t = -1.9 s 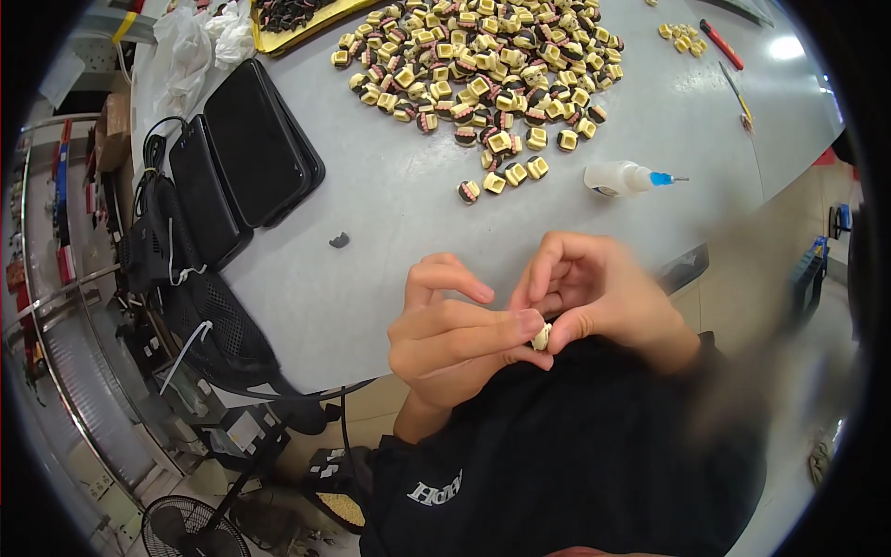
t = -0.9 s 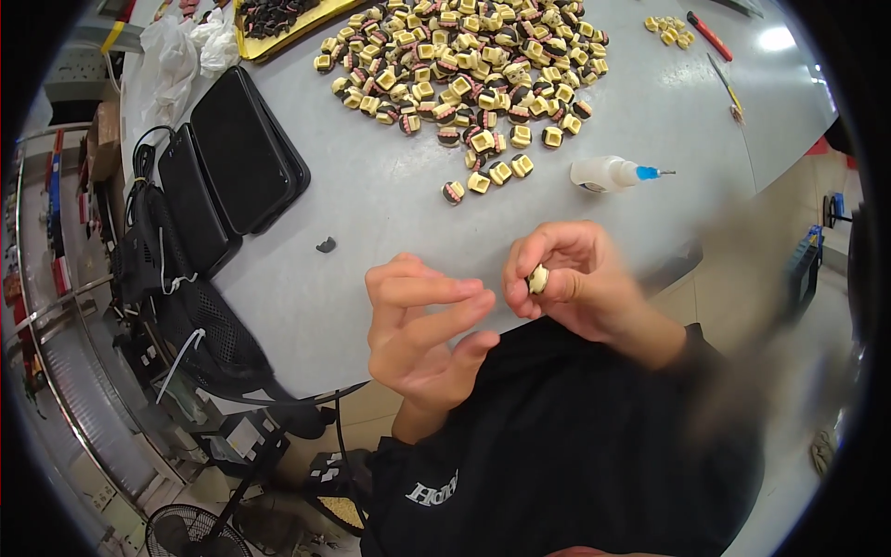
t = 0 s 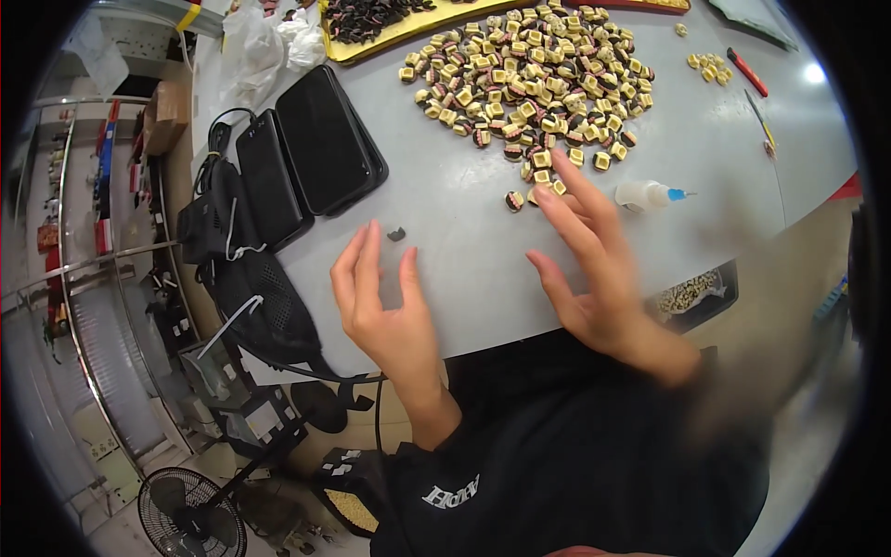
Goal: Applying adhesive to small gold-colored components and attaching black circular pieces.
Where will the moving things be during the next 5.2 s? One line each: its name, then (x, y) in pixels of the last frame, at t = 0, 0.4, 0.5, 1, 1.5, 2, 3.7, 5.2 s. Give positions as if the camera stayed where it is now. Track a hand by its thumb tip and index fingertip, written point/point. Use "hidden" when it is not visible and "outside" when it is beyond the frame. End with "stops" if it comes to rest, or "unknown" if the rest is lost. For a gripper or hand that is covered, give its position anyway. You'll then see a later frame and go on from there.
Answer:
glue bottle with blue nozzle: (645, 195) (645, 195) (645, 195) (638, 187) (652, 223) (615, 251) (604, 250) (688, 170)
small curved black piece: (397, 234) (430, 244) (439, 247) (486, 261) (507, 289) (521, 288) (525, 289) (531, 290)
left hand: (405, 254)/(384, 229) (426, 246)/(418, 232) (437, 243)/(433, 232) (502, 258)/(498, 236) (521, 283)/(496, 242) (515, 288)/(478, 218) (523, 285)/(490, 218) (563, 304)/(532, 230)
right hand: (545, 244)/(546, 199) (658, 279)/(679, 274) (687, 264)/(710, 258) (655, 197)/(668, 150) (656, 223)/(638, 161) (600, 216)/(585, 194) (576, 212)/(581, 200) (704, 189)/(720, 153)

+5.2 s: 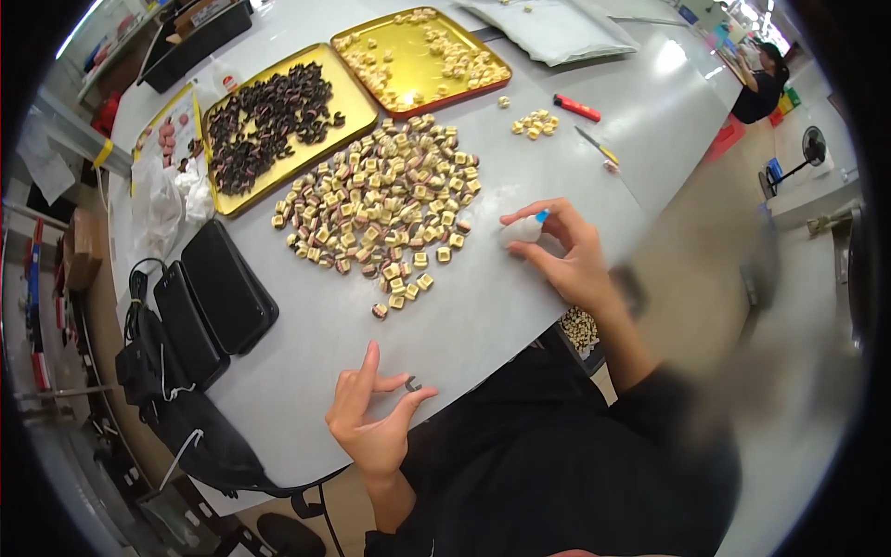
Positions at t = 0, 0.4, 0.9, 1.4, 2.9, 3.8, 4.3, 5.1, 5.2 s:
small curved black piece: (412, 383) (420, 395) (403, 401) (403, 411) (402, 398) hidden hidden hidden hidden
small gold component: hidden hidden hidden (411, 409) (409, 396) (404, 437) (399, 439) (447, 424) (446, 416)
left hand: (428, 389)/(375, 344) (435, 400)/(382, 357) (419, 405)/(364, 361) (422, 420)/(366, 367) (410, 400)/(385, 376) (408, 437)/(392, 429) (401, 451)/(366, 432) (409, 458)/(406, 446) (411, 458)/(406, 446)
right hand: (523, 250)/(527, 214) (579, 121)/(578, 110) (589, 150)/(589, 130) (429, 406)/(415, 406) (412, 394)/(395, 377) (406, 437)/(412, 388) (399, 443)/(396, 399) (461, 427)/(445, 414) (460, 418)/(444, 401)

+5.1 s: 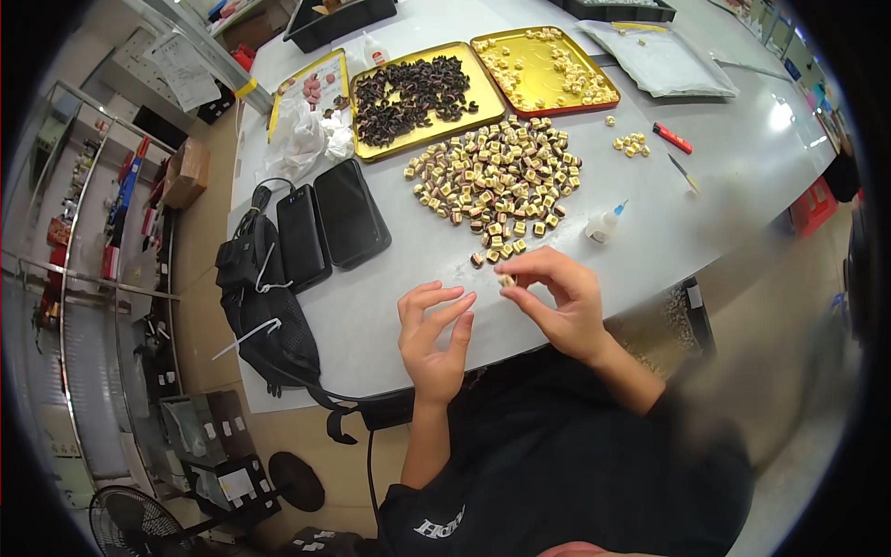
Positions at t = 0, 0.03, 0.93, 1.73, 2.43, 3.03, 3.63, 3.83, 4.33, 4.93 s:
handful of black and pink pieces: hidden hidden hidden hidden (435, 70) (399, 65) (372, 153) (404, 238) (429, 305) (438, 280)
left hand: (469, 314)/(471, 300) (470, 314)/(472, 298) (592, 211)/(536, 145) (489, 60)/(446, 34) (479, 54)/(458, 53) (429, 37)/(425, 52) (352, 133)/(379, 135) (383, 235)/(411, 245) (497, 286)/(490, 287) (499, 257)/(478, 228)
right hand: (515, 293)/(509, 266) (516, 285)/(510, 256) (655, 283)/(662, 268) (650, 244)/(655, 234) (636, 243)/(642, 233) (642, 263)/(646, 255) (629, 318)/(628, 309) (632, 327)/(630, 319) (649, 290)/(650, 285) (641, 262)/(643, 256)

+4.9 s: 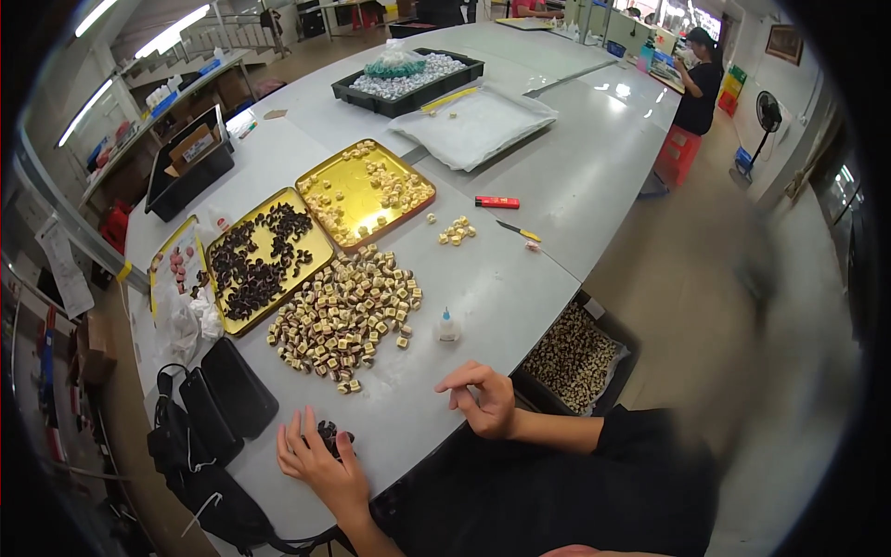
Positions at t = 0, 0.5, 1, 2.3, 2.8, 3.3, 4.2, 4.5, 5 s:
glue bottle with blue nozzle: (447, 330) (447, 330) (447, 330) (440, 346) (445, 364) (453, 380) (450, 387) (450, 386) (457, 382)
handful of black and pink pieces: (330, 439) (324, 456) stops
small curved black piece: hidden hidden hidden (349, 453) (359, 441) (368, 429) stops
left hand: (338, 434)/(312, 418) (345, 481)/(324, 466) (327, 484)/(317, 481) (359, 451)/(330, 440) (366, 443)/(349, 430) (375, 432)/(337, 410) (379, 432)/(342, 409) stops

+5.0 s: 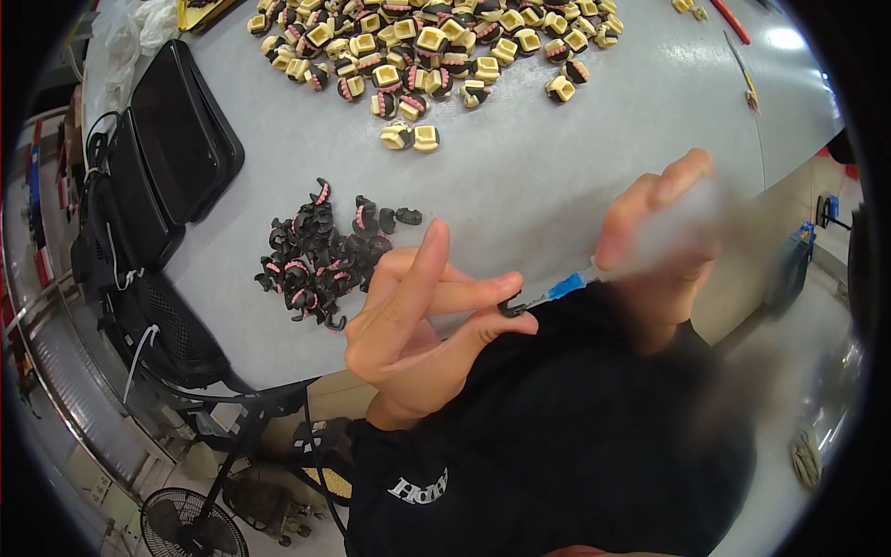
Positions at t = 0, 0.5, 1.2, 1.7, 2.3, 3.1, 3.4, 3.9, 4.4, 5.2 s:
glue bottle with blue nozzle: (654, 237) (647, 232) (674, 161) (625, 159) stops
small curved black piece: (510, 305) (493, 294) (641, 452) (601, 485) (605, 508) (619, 495) (608, 515) (537, 446) (534, 439) (512, 388)
small gold component: hidden hidden hidden hidden hidden hidden hidden (582, 420) (557, 431) (526, 388)
left hand: (519, 306)/(443, 213) (509, 299)/(427, 204) (645, 451)/(608, 412) (600, 475)/(530, 482) (613, 497)/(560, 524) (624, 486)/(580, 509) (618, 502)/(557, 536) (534, 423)/(475, 399) (538, 425)/(510, 398) (521, 384)/(497, 338)
right hand: (720, 244)/(648, 189) (697, 245)/(634, 183) unknown

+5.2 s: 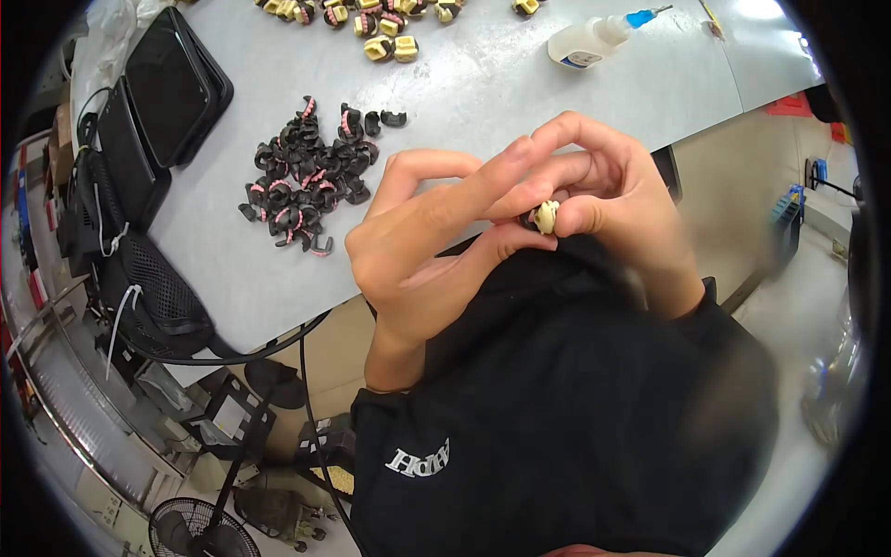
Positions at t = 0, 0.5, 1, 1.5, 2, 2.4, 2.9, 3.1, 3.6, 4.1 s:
glue bottle with blue nozzle: (588, 40) (588, 40) (588, 40) (588, 40) (588, 40) (588, 40) (588, 40) (588, 40) (588, 40) (580, 69)
small curved black piece: (530, 219) (575, 123) (575, 181) (533, 235) (787, 182) hidden hidden hidden hidden hidden
small gold component: (547, 216) (593, 129) (588, 190) (547, 235) (718, 318) hidden hidden hidden hidden hidden
left hand: (540, 238)/(500, 126) (521, 206)/(439, 116) (537, 223)/(510, 155) (532, 216)/(545, 190) (626, 304)/(661, 249) (734, 354)/(726, 359) (721, 295)/(739, 307) (756, 336)/(771, 335) (420, 175)/(365, 92) (383, 178)/(355, 130)
right hand: (562, 222)/(527, 154) (619, 128)/(557, 94) (601, 195)/(544, 97) (549, 241)/(529, 126) (717, 318)/(713, 224) unknown

